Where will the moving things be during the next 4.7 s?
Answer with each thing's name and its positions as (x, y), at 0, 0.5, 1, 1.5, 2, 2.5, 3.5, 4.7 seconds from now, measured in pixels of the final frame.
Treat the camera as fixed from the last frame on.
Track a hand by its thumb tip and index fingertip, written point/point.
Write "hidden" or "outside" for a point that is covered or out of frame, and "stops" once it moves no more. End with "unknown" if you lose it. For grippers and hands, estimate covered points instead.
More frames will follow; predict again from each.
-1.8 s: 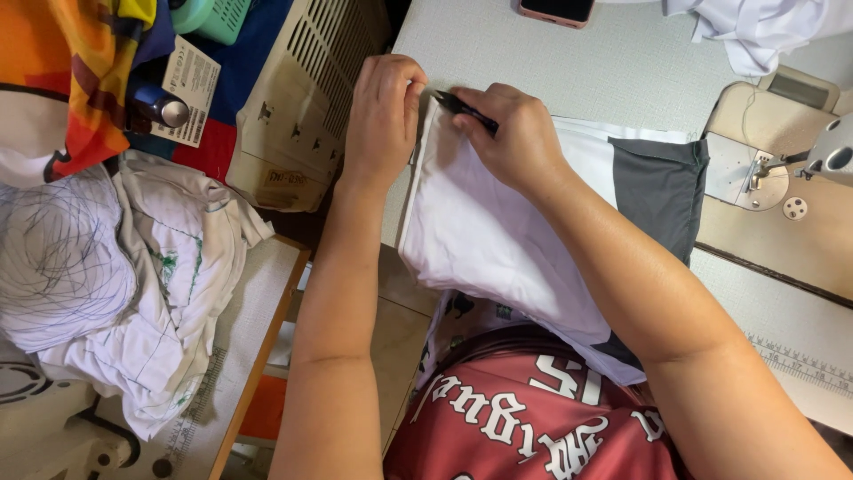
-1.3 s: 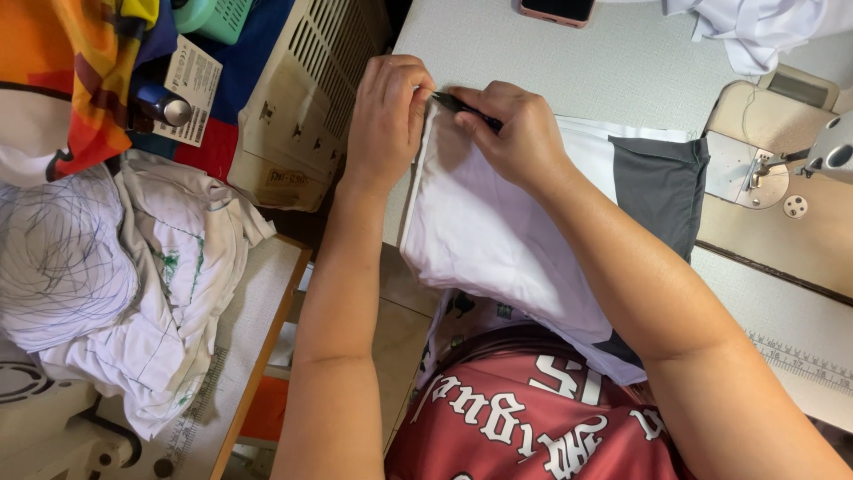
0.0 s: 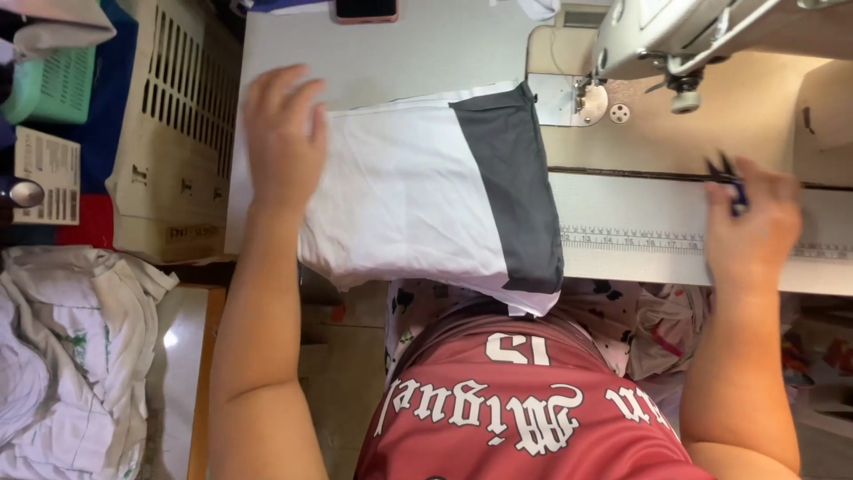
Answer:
white and dark gray fabric piece: (424, 197) (441, 202) (437, 194) (433, 193) (435, 193) (435, 189) (426, 182) (433, 201)
blue-handled thread snips: (732, 187) (551, 149) (553, 118) (544, 126) (544, 126) (543, 118) (733, 173) (545, 179)
left hand: (318, 103)/(326, 85) (517, 97)/(524, 95) (518, 87)/(514, 87) (517, 96)/(514, 93) (519, 100)/(514, 100) (521, 91)/(518, 86) (396, 6)/outside (514, 108)/(518, 103)
right hand: (708, 184)/(729, 159) (546, 157)/(550, 132) (548, 126)/(553, 106) (543, 133)/(546, 110) (543, 135)/(549, 109) (542, 126)/(546, 104) (717, 169)/(729, 155) (543, 185)/(539, 164)

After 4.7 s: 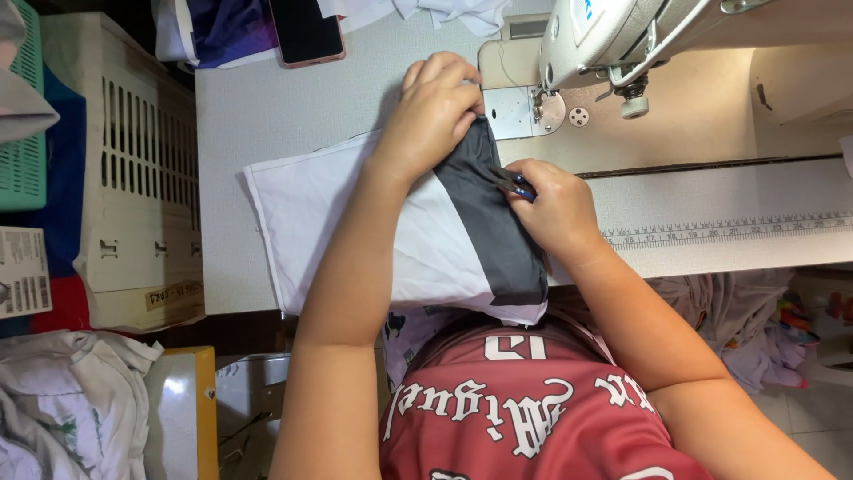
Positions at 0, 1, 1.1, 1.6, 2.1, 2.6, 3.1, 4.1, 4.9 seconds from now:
white and dark gray fabric piece: (407, 224) (400, 228) (401, 228) (400, 227) (399, 227) (399, 227) (400, 225) (400, 225) (469, 224)
blue-handled thread snips: (516, 185) (494, 205) (493, 204) (507, 185) (492, 161) (481, 157) (632, 170) (765, 163) (767, 171)
left hand: (472, 121)/(475, 116) (444, 131)/(458, 136) (442, 139)/(457, 146) (446, 148)/(450, 154) (447, 150)/(451, 157) (450, 138)/(447, 149) (355, 59)/(358, 53) (378, 473)/(366, 426) (414, 249)/(392, 195)
right hand: (514, 191)/(507, 171) (503, 199)/(481, 155) (501, 199)/(481, 159) (489, 187)/(492, 152) (488, 165)/(488, 142) (477, 161)/(477, 145) (618, 176)/(624, 149) (752, 163)/(781, 137) (602, 172)/(603, 169)

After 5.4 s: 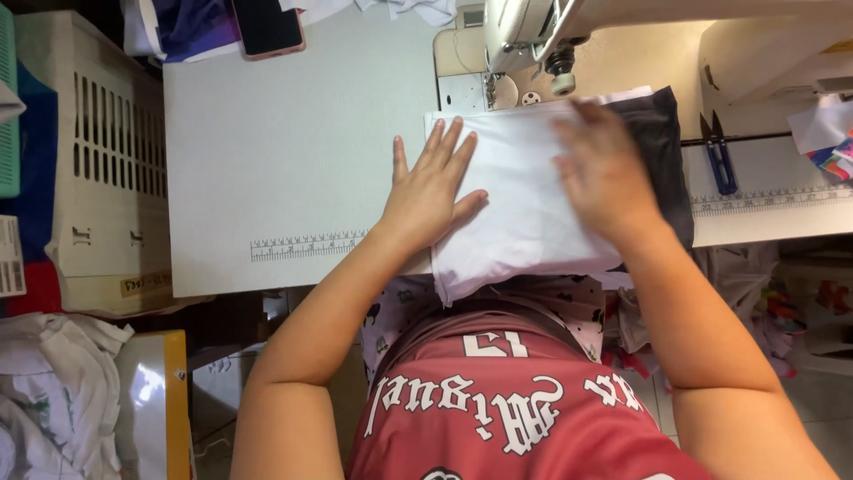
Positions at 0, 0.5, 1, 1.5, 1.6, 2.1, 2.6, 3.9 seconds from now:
white and dark gray fabric piece: (553, 189) (558, 189) (570, 187) (573, 186) (573, 183) (570, 187) (570, 187) (578, 171)
left hand: (486, 190)/(473, 137) (437, 123)/(428, 119) (459, 109)/(451, 111) (468, 100)/(458, 104) (469, 94)/(459, 98) (460, 82)/(448, 86) (460, 77)/(451, 82) (458, 73)/(447, 75)
right hand: (559, 153)/(554, 120) (546, 124)/(557, 101) (563, 113)/(578, 103) (573, 102)/(583, 102) (567, 98)/(591, 100) (593, 88)/(602, 98) (593, 93)/(606, 99) (522, 130)/(542, 96)

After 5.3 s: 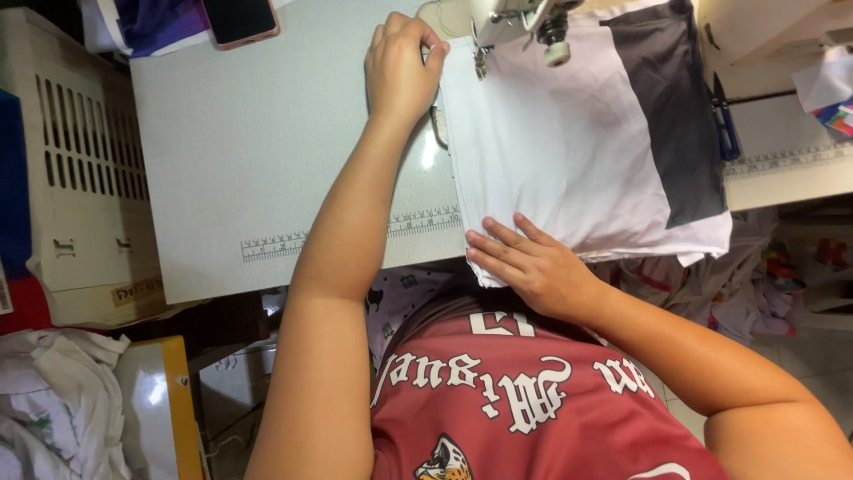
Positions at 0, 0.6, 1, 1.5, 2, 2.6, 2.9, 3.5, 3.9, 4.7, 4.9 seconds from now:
left hand: (442, 43)/(432, 49) (498, 192)/(488, 106) (441, 238)/(510, 208) (472, 265)/(516, 257) (481, 265)/(517, 254) (487, 157)/(456, 59) (486, 166)/(451, 62) (476, 167)/(447, 63) stops
right hand: (503, 265)/(469, 250) (592, 213)/(608, 154) (588, 230)/(607, 160) (653, 239)/(594, 212) (661, 234)/(594, 208) (560, 91)/(579, 28) (554, 92)/(569, 32) (564, 94)/(574, 38) (564, 92)/(575, 39) (573, 84)/(577, 40) (574, 85)/(577, 39)

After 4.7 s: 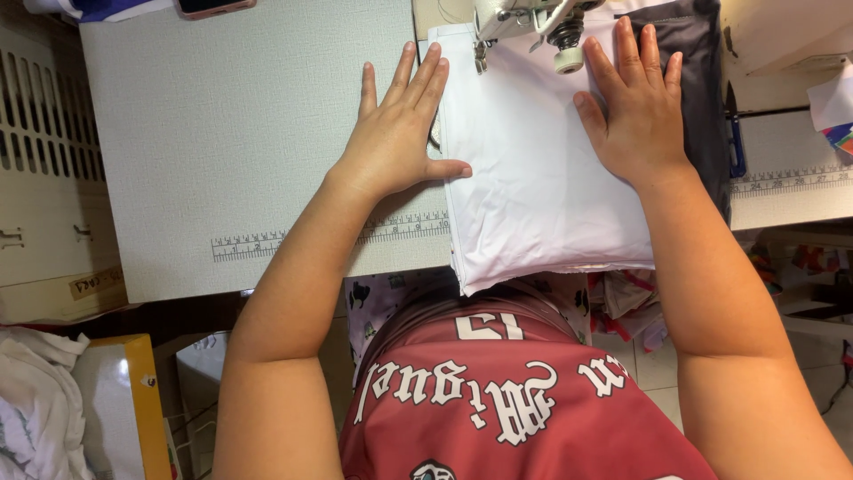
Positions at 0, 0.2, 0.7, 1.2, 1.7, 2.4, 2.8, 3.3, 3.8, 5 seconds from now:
white and dark gray fabric piece: (582, 144) (582, 144) (583, 143) (582, 143) (582, 143) (579, 125) (578, 104) (583, 83) (586, 61) (591, 37)
left hand: (469, 176)/(444, 60) (469, 177)/(444, 60) (469, 176)/(444, 60) (470, 176)/(444, 59) (468, 176)/(445, 58) (467, 156)/(438, 37) (481, 139)/(459, 41) (482, 126)/(446, 15) (477, 102)/outside (472, 114)/outside
right hand: (578, 92)/(587, 43) (579, 93)/(587, 43) (580, 94)/(587, 44) (579, 93)/(587, 44) (580, 93)/(587, 43) (576, 72)/(584, 23) (557, 89)/(582, 97) (536, 96)/(547, 87) (505, 106)/(502, 41) (511, 109)/(517, 35)

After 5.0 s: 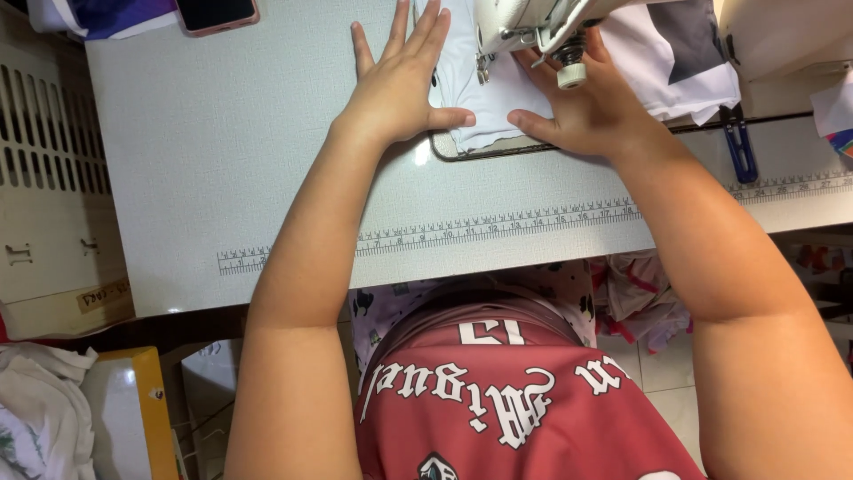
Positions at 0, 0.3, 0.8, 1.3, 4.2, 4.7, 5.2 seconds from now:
white and dark gray fabric piece: (593, 47) (594, 36) (616, 25) (628, 24) (592, 44) stops
left hand: (475, 125)/(442, 10) (471, 113)/(440, 0) (471, 90)/outside (470, 111)/(464, 12) (457, 106)/(455, 98) (456, 104)/(454, 97) (462, 109)/(454, 102)
right hand: (514, 118)/(519, 45) (515, 111)/(524, 55) (515, 90)/(533, 62) (516, 93)/(539, 44) unknown

